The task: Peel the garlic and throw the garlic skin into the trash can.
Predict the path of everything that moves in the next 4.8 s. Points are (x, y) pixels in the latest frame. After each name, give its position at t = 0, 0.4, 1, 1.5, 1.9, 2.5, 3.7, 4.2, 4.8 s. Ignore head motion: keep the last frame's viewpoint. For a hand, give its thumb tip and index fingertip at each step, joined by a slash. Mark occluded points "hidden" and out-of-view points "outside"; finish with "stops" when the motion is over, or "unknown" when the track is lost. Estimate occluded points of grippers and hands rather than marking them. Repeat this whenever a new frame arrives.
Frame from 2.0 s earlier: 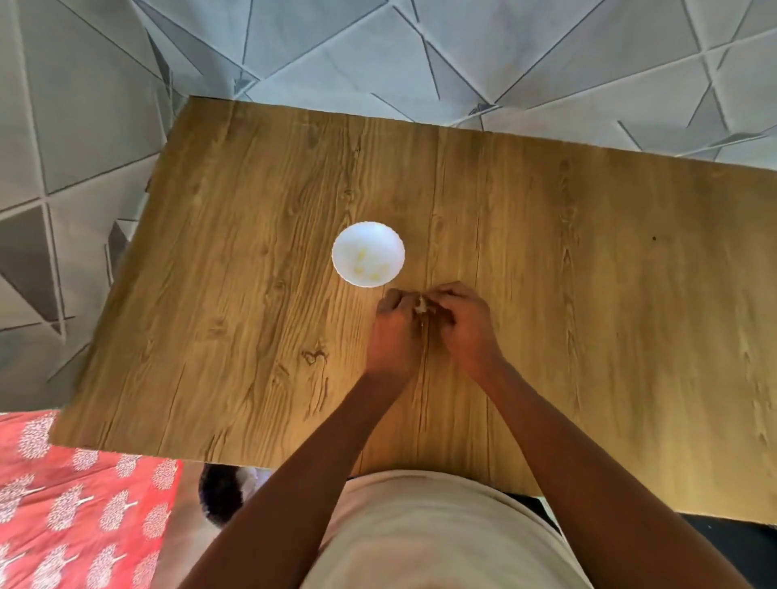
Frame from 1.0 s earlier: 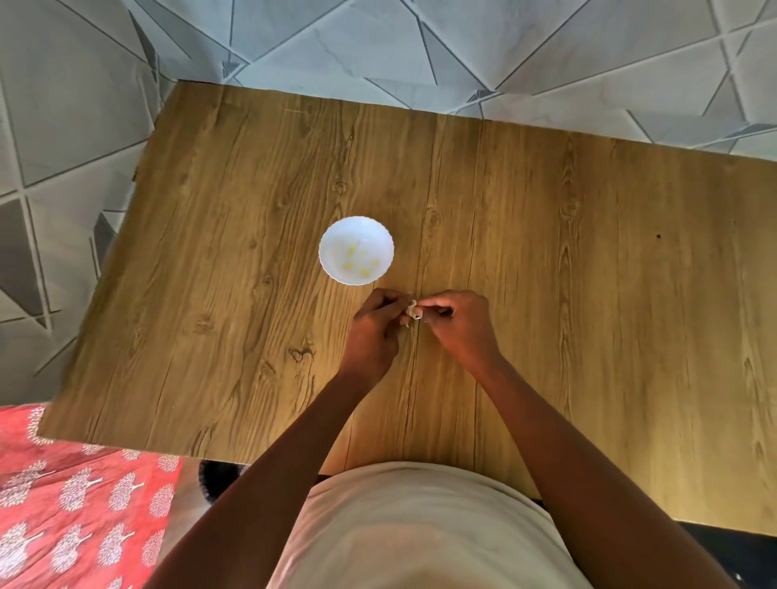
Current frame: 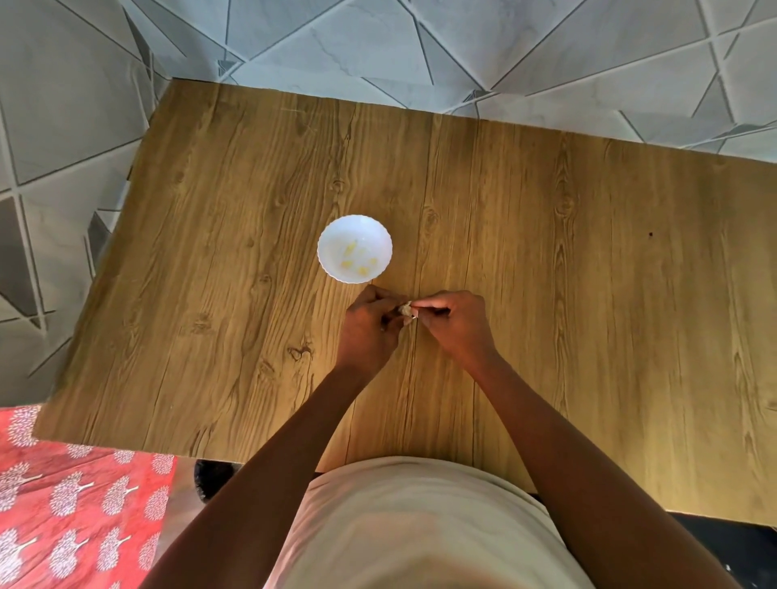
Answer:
small garlic clove: hidden hidden hidden (428, 290) (412, 335) hidden (400, 345) (404, 360) (395, 346)
left hand: (406, 320)/(406, 299) (400, 316)/(403, 298) (396, 316)/(402, 296) (404, 311)/(402, 294) (377, 320)/(381, 300) (377, 341)/(385, 324) (395, 347)/(405, 346) (396, 358)/(402, 349) (386, 350)/(391, 346)
right hand: (420, 311)/(415, 301) (408, 314)/(412, 299) (410, 316)/(413, 311) (431, 298)/(428, 289) (413, 337)/(409, 336) (409, 333)/(408, 337) (424, 348)/(416, 340) (408, 362)/(406, 363) (423, 360)/(417, 353)

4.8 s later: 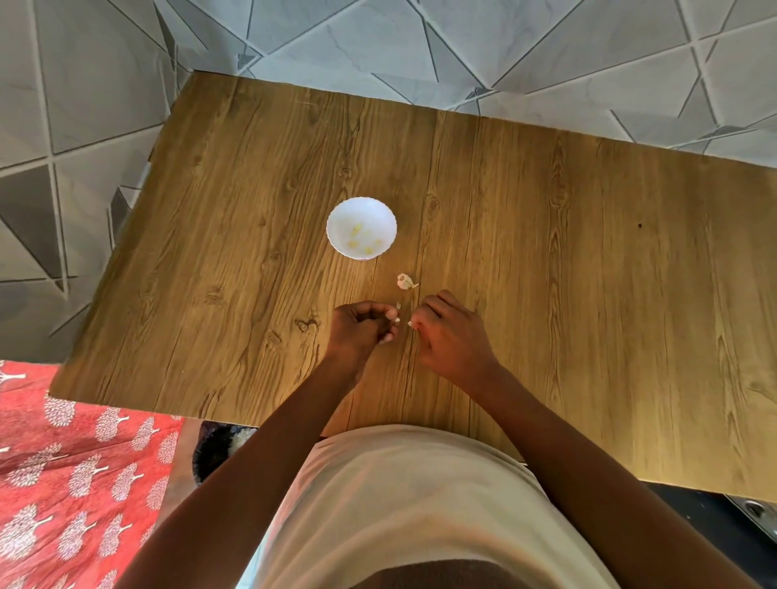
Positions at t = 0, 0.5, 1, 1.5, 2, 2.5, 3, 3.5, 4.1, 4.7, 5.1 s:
left hand: (388, 323)/(394, 320) (403, 330)/(407, 325) (387, 325)/(392, 314) (389, 327)/(392, 320) (386, 325)/(389, 320) (394, 321)/(392, 314) (394, 322)/(393, 310) (393, 325)/(394, 312) (397, 328)/(392, 309) (397, 326)/(393, 307) (396, 333)/(394, 297)
right hand: (423, 333)/(418, 325) (410, 329)/(410, 325) (410, 330)/(404, 328) (412, 327)/(404, 322) (410, 327)/(401, 322) (401, 328)/(403, 315) (405, 329)/(406, 322) (400, 324)/(410, 318) (410, 322)/(413, 314) stops

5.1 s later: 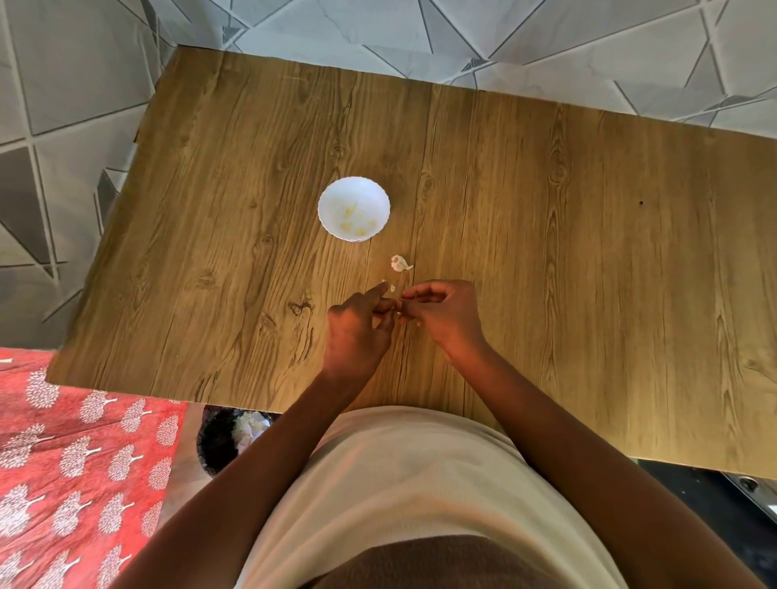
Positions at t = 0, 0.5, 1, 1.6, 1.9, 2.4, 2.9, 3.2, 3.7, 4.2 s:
small garlic clove: (397, 305) (398, 307) (396, 305) (387, 310) (387, 309) (394, 310) (389, 313) (365, 300) (314, 302) (314, 302)
left hand: (390, 315)/(387, 279) (393, 314)/(382, 282) (393, 313)/(382, 290) (387, 316)/(379, 294) (386, 314)/(380, 291) (384, 315)/(381, 294) (381, 318)/(376, 299) (360, 304)/(355, 287) (316, 312)/(321, 290) (351, 340)/(357, 319)
right hand: (400, 304)/(405, 298) (402, 310)/(409, 300) (407, 305)/(411, 294) (415, 304)/(402, 289) (404, 300)/(399, 290) (398, 310)/(398, 299) (397, 311)/(401, 303) (405, 307)/(411, 297) (419, 307)/(403, 293) (404, 341)/(384, 321)

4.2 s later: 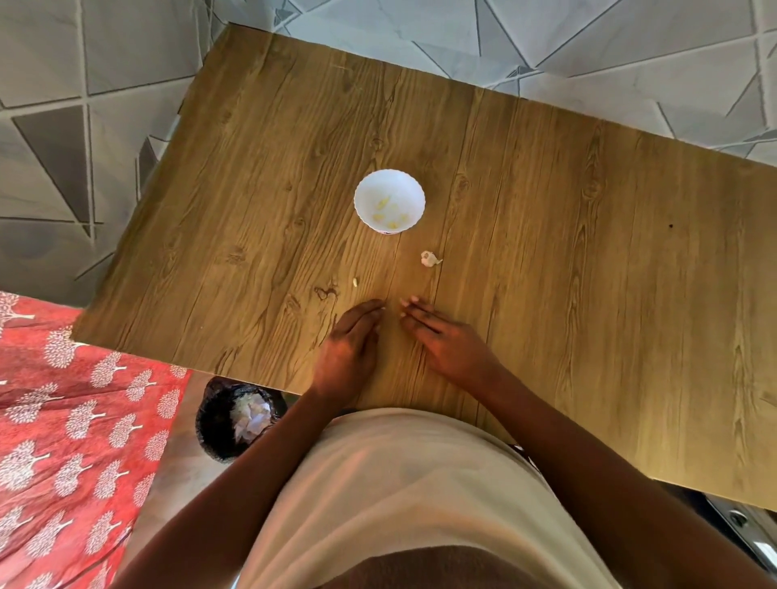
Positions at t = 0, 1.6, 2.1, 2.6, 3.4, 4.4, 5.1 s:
bits of garlic skin: hidden (398, 351) (349, 335) (346, 327) (318, 343) (155, 501) (184, 440)
left hand: (373, 330)/(381, 310) (358, 301)/(410, 298) (358, 280)/(412, 284) (354, 275)/(409, 278) (308, 288)/(362, 286) (184, 413)/(228, 386) (185, 433)/(213, 413)
right hand: (426, 337)/(407, 315) (400, 333)/(388, 322) (367, 325)/(366, 326) (371, 318)/(367, 304) (397, 323)/(389, 321) (243, 409)/(237, 409) (201, 431)/(189, 432)

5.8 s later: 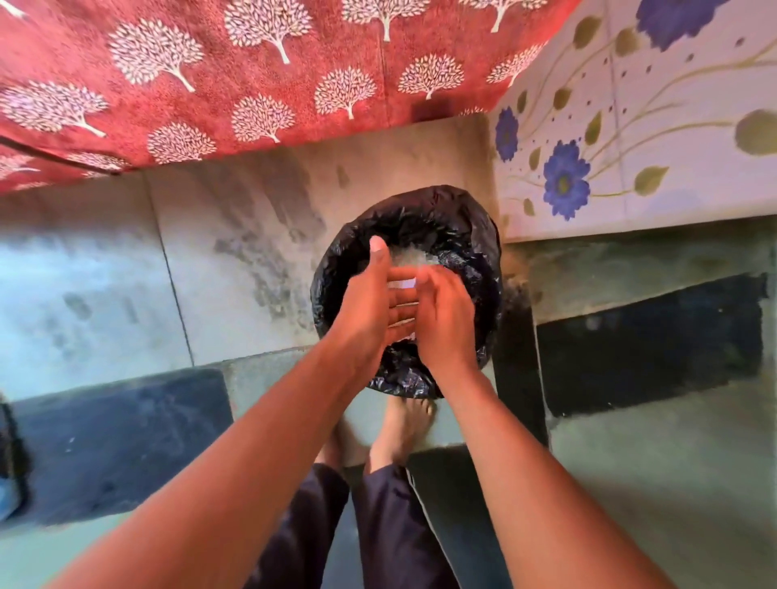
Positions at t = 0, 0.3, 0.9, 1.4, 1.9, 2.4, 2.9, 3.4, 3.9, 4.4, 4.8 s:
left hand: (376, 240)/(422, 280) (378, 253)/(410, 280) (391, 255)/(413, 282) (417, 289)/(423, 281) unknown
right hand: (426, 264)/(416, 262) (421, 267)/(405, 289) (394, 295)/(376, 270) (443, 308)/(437, 283) unknown

